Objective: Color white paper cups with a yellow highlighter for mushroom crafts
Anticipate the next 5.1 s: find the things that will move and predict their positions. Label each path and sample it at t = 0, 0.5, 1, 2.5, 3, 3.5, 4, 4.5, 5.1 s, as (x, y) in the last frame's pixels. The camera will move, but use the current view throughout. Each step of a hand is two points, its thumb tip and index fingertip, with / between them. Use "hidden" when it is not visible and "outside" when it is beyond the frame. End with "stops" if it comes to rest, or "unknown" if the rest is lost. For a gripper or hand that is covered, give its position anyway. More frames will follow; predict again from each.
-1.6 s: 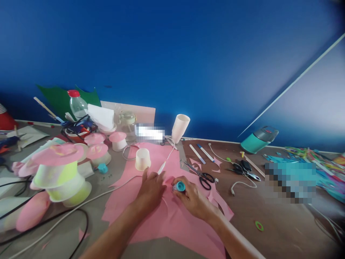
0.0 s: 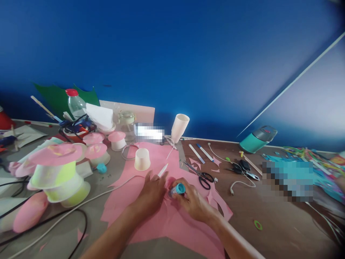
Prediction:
glue stick with turquoise base: (178, 190) (183, 184) (180, 188) (182, 185) (186, 186) (184, 184) (180, 188) (182, 187) (182, 186)
left hand: (161, 188)/(169, 170) (166, 186)/(168, 166) (162, 187)/(167, 168) (160, 188)/(168, 168) (162, 188)/(169, 175) (169, 192)/(171, 174) (161, 190)/(169, 175) (161, 190)/(170, 175) (165, 187)/(169, 170)
right hand: (176, 194)/(173, 190) (179, 184)/(179, 183) (177, 188)/(176, 186) (179, 186)/(178, 184) (188, 179)/(185, 179) (183, 175)/(185, 183) (178, 187)/(179, 186) (179, 188)/(180, 188) (180, 178)/(183, 185)

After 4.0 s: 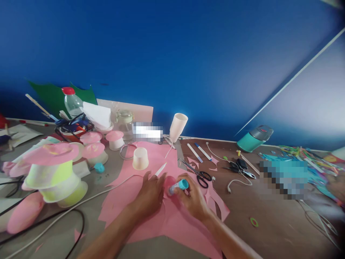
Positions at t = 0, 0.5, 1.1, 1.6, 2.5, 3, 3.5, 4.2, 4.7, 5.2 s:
glue stick with turquoise base: (178, 187) (180, 186) (180, 185) (182, 184) (183, 183) (181, 182) (179, 184) (182, 183) (190, 180) (180, 184)
left hand: (159, 189)/(168, 174) (160, 189)/(168, 174) (164, 187)/(167, 169) (161, 188)/(167, 169) (161, 188)/(168, 174) (163, 185)/(166, 167) (162, 185)/(167, 170) (161, 188)/(169, 174) (161, 189)/(167, 174) (165, 187)/(167, 168)
right hand: (176, 186)/(177, 185) (177, 187)/(178, 187) (178, 177)/(181, 184) (180, 182)/(181, 181) (178, 183)/(179, 181) (182, 175)/(182, 181) (175, 183)/(177, 182) (180, 182)/(179, 179) (191, 174)/(190, 177) (178, 176)/(181, 184)

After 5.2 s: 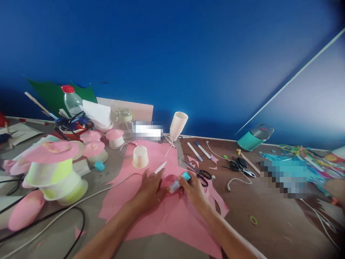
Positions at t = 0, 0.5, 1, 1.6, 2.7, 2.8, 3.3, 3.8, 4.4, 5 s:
glue stick with turquoise base: (180, 183) (177, 186) (182, 182) (180, 188) (178, 184) (183, 180) (176, 187) (188, 177) (180, 184) (184, 182)
left hand: (165, 185)/(167, 167) (161, 184)/(168, 168) (161, 185)/(167, 171) (161, 189)/(170, 176) (161, 181)/(167, 165) (161, 181)/(167, 165) (162, 184)/(169, 172) stops
right hand: (178, 175)/(181, 182) (174, 185)/(175, 185) (179, 180)/(180, 180) (180, 178)/(180, 181) (181, 174)/(182, 181) (183, 173)/(184, 179) (173, 186)/(176, 189) (185, 174)/(187, 178) (177, 184)/(179, 184) (183, 176)/(182, 175)

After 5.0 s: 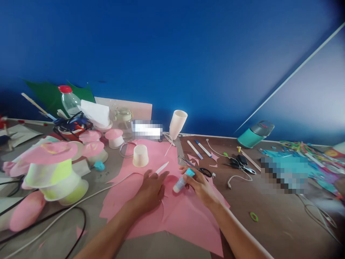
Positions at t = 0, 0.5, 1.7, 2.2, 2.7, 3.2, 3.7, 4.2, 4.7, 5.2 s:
glue stick with turquoise base: (184, 181) (180, 178) (186, 177) (181, 192) (182, 191) (184, 182) (178, 186) (184, 180) (182, 188) (180, 192)
left hand: (161, 185)/(169, 173) (163, 183)/(168, 165) (160, 185)/(168, 171) (159, 189)/(170, 176) (165, 182)/(170, 169) (160, 186)/(168, 168) (162, 187)/(169, 173) (162, 186)/(169, 173) (162, 188)/(169, 173) (164, 185)/(168, 165)
right hand: (183, 175)/(182, 174) (182, 170)/(182, 179) (186, 171)/(184, 170) (181, 185)/(176, 182) (180, 183)/(174, 175) (183, 178)/(182, 176) (175, 187)/(174, 186) (181, 178)/(182, 178) (180, 182)/(178, 181) (179, 180)/(176, 179)

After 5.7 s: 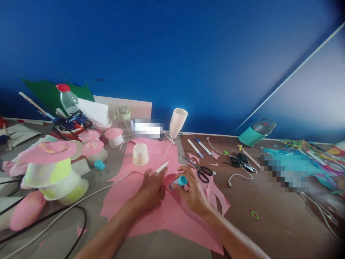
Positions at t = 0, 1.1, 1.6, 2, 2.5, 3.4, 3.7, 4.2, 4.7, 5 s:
glue stick with turquoise base: (179, 183) (197, 172) (182, 192) (182, 189) (180, 184) (188, 177) (194, 175) (187, 183) (185, 192) (183, 192)
pink paper circle: (170, 182) (172, 184) (171, 183) (170, 176) (170, 182) (171, 182) (171, 182) (168, 174) (167, 173) (166, 171)
left hand: (161, 185)/(169, 166) (160, 186)/(168, 168) (163, 185)/(169, 169) (166, 183)/(168, 164) (161, 185)/(169, 164) (161, 185)/(168, 166) (162, 184)/(169, 170) (162, 179)/(165, 164) (161, 177)/(162, 163) (160, 177)/(160, 163)
right hand: (175, 183)/(175, 182) (196, 166)/(193, 168) (177, 186)/(175, 180) (180, 179)/(176, 176) (176, 185)/(178, 182) (188, 171)/(187, 171) (197, 164)/(192, 166) (184, 169)/(183, 168) (178, 175)/(176, 179) (177, 177)/(174, 176)

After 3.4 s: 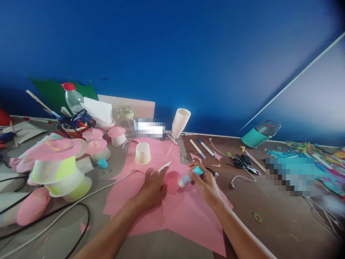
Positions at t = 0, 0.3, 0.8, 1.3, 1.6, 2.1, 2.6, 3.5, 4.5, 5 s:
glue stick with turquoise base: (190, 177) (196, 175) (189, 183) (187, 192) (185, 192) (189, 199) (189, 199) hidden hidden hidden
pink paper circle: (172, 182) (173, 182) (169, 173) (168, 173) (167, 171) (168, 173) (173, 176) (145, 147) (143, 149) (144, 151)
left hand: (163, 184)/(170, 166) (164, 184)/(171, 169) (164, 178)/(167, 164) (163, 177)/(164, 163) (162, 176)/(162, 162) (169, 178)/(166, 162) (172, 184)/(168, 163) (143, 159)/(138, 151) (142, 162)/(143, 156) unknown
right hand: (190, 171)/(189, 171) (200, 165)/(194, 166) (186, 169)/(185, 168) (180, 175)/(178, 179) (179, 177)/(176, 176) (190, 173)/(177, 168) (184, 174)/(171, 174) (139, 152)/(137, 141) (136, 150)/(132, 149) (141, 145)/(136, 138)

